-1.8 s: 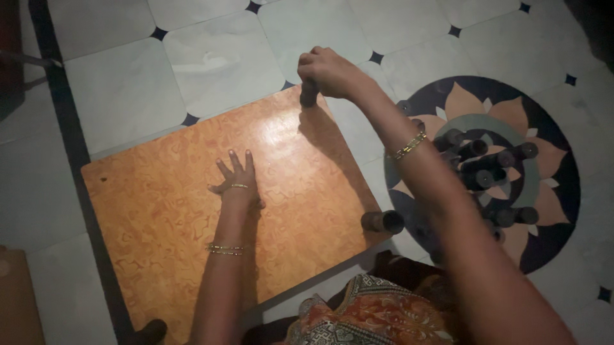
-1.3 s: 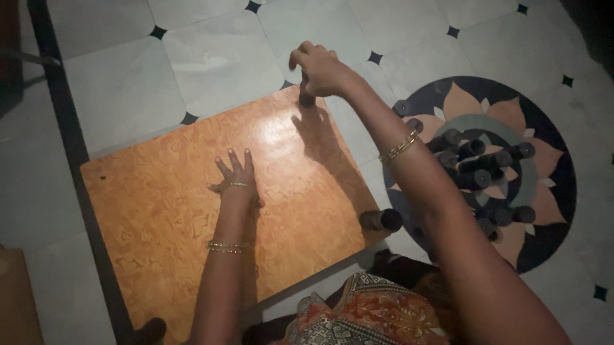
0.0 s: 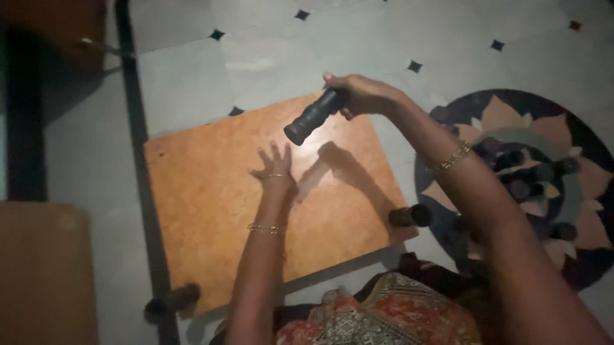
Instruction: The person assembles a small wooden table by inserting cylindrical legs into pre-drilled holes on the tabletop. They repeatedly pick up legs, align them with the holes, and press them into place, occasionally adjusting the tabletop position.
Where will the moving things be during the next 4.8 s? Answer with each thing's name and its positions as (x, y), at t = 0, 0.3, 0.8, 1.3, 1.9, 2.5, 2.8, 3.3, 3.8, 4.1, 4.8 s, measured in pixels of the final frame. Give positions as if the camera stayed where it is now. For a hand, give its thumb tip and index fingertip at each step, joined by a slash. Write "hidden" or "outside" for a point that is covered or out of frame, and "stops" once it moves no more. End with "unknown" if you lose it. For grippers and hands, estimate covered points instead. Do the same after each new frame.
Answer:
orange wooden tabletop: (276, 196) (276, 196) (276, 196) (276, 196) (276, 196) (276, 196) (274, 201) (265, 189) (252, 180) stops
black cylindrical table leg: (316, 116) (289, 125) (318, 133) (404, 116) (425, 131) stops
left hand: (297, 194)/(287, 145) (294, 150)/(275, 137) (323, 139)/(309, 126) (370, 149)/(359, 130) (362, 188)/(360, 175) (359, 270)/(359, 213) (342, 258)/(362, 239) (333, 251)/(354, 236) (342, 269)/(350, 229) (332, 260)/(338, 229) (179, 323)/(179, 315)
right hand: (324, 76)/(332, 102) (302, 100)/(306, 124) (308, 123)/(321, 106) (413, 118)/(422, 97) (443, 161)/(440, 150) (399, 161)/(407, 147) (375, 172)/(386, 159) (372, 171)/(377, 156) (373, 163)/(376, 146) (325, 176)/(326, 158) (285, 247)/(284, 222)

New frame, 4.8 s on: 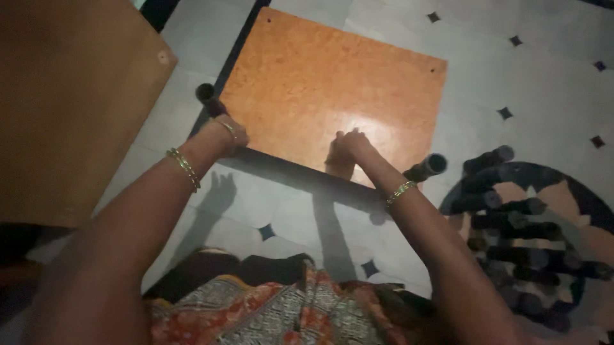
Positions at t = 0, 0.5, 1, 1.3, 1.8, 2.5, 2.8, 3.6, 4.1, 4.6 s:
black cylindrical table leg: (213, 103) (213, 103) (205, 101) (204, 99) (200, 98) (199, 98) (199, 98) stops
left hand: (232, 146)/(233, 143) (216, 130)/(208, 117) (219, 126)/(226, 107) (222, 123)/(223, 104) (221, 126)/(213, 104) (223, 123)/(205, 99) (216, 119)/(210, 97) (220, 119)/(212, 90) (225, 121)/(209, 94) (227, 125)/(204, 85)
right hand: (329, 160)/(339, 143) (314, 134)/(340, 122) (286, 115)/(301, 102) stops

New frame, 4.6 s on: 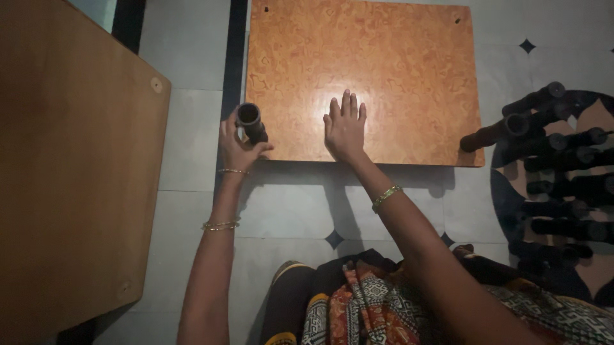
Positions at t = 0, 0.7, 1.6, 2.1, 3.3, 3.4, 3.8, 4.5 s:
left hand: (270, 144)/(239, 110) (268, 148)/(241, 119) (266, 152)/(245, 122) (267, 153)/(251, 128) (271, 148)/(239, 120) (270, 147)/(231, 115) (270, 143)/(235, 110) (267, 140)/(235, 106)
right hand: (326, 117)/(335, 99) (326, 116)/(335, 98) (280, 128)/(293, 99) (258, 144)/(259, 98) (305, 132)/(304, 110) (300, 130)/(301, 109) (300, 124)/(303, 112) (298, 125)/(301, 114)

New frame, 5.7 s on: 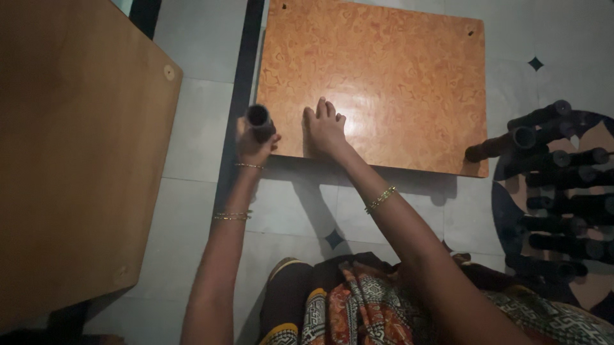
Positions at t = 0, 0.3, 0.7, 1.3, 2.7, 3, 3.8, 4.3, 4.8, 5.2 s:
black cylindrical table leg: (261, 124) (235, 96) (260, 89) (448, 54) (541, 125) (532, 126) (502, 132) (554, 112) (541, 125) (539, 127)
left hand: (279, 137)/(264, 124) (263, 109)/(257, 104) (281, 110)/(270, 93) (412, 83)/(402, 54) (413, 154)/(420, 107) (413, 156)/(417, 110) (409, 156)/(418, 109) (409, 157)/(414, 110) (411, 156)/(417, 109) (415, 157)/(420, 111)
right hand: (304, 124)/(308, 111) (311, 133)/(312, 115) (309, 109)/(309, 103) (413, 88)/(416, 53) (533, 122)/(539, 111) (532, 128)/(530, 108) (475, 126)/(476, 118) (545, 114)/(555, 99) (538, 117)/(543, 111) (517, 125)/(526, 107)

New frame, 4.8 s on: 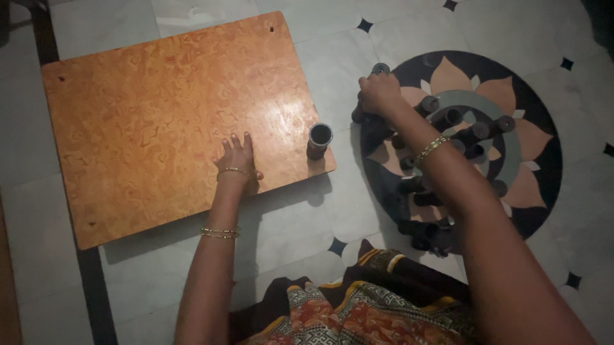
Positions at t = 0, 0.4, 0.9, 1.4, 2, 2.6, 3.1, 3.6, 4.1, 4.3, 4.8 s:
black cylindrical table leg: (319, 141) (319, 141) (319, 141) (319, 141) (311, 154) (311, 152) (310, 147) (311, 151) stops
left hand: (259, 178)/(245, 132) (261, 179)/(247, 133) (268, 176)/(251, 137) (267, 175)/(245, 143) (277, 183)/(247, 142) (263, 156)/(245, 140) (273, 179)/(249, 141) (276, 176)/(262, 146) stops
right hand: (363, 97)/(367, 88) (348, 110)/(350, 90) (315, 128)/(328, 116) (320, 125)/(323, 113) (303, 159)/(322, 140) (309, 163)/(312, 149) (308, 153)/(306, 132) (311, 156)/(312, 130) (307, 155)/(309, 138) (308, 154)/(305, 133) (308, 157)/(313, 132)

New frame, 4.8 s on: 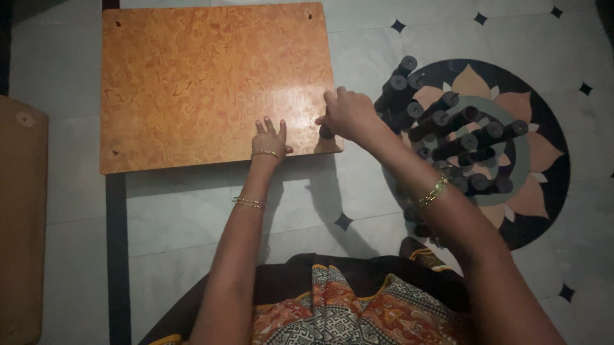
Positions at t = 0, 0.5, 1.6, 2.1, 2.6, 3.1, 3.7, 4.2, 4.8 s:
right hand: (324, 127)/(331, 104) (325, 123)/(326, 107) (327, 120)/(330, 105) (325, 128)/(321, 112) (323, 124)/(326, 102) (326, 121)/(324, 108) (329, 126)/(331, 106) (324, 120)/(327, 98) (326, 118)/(329, 100)

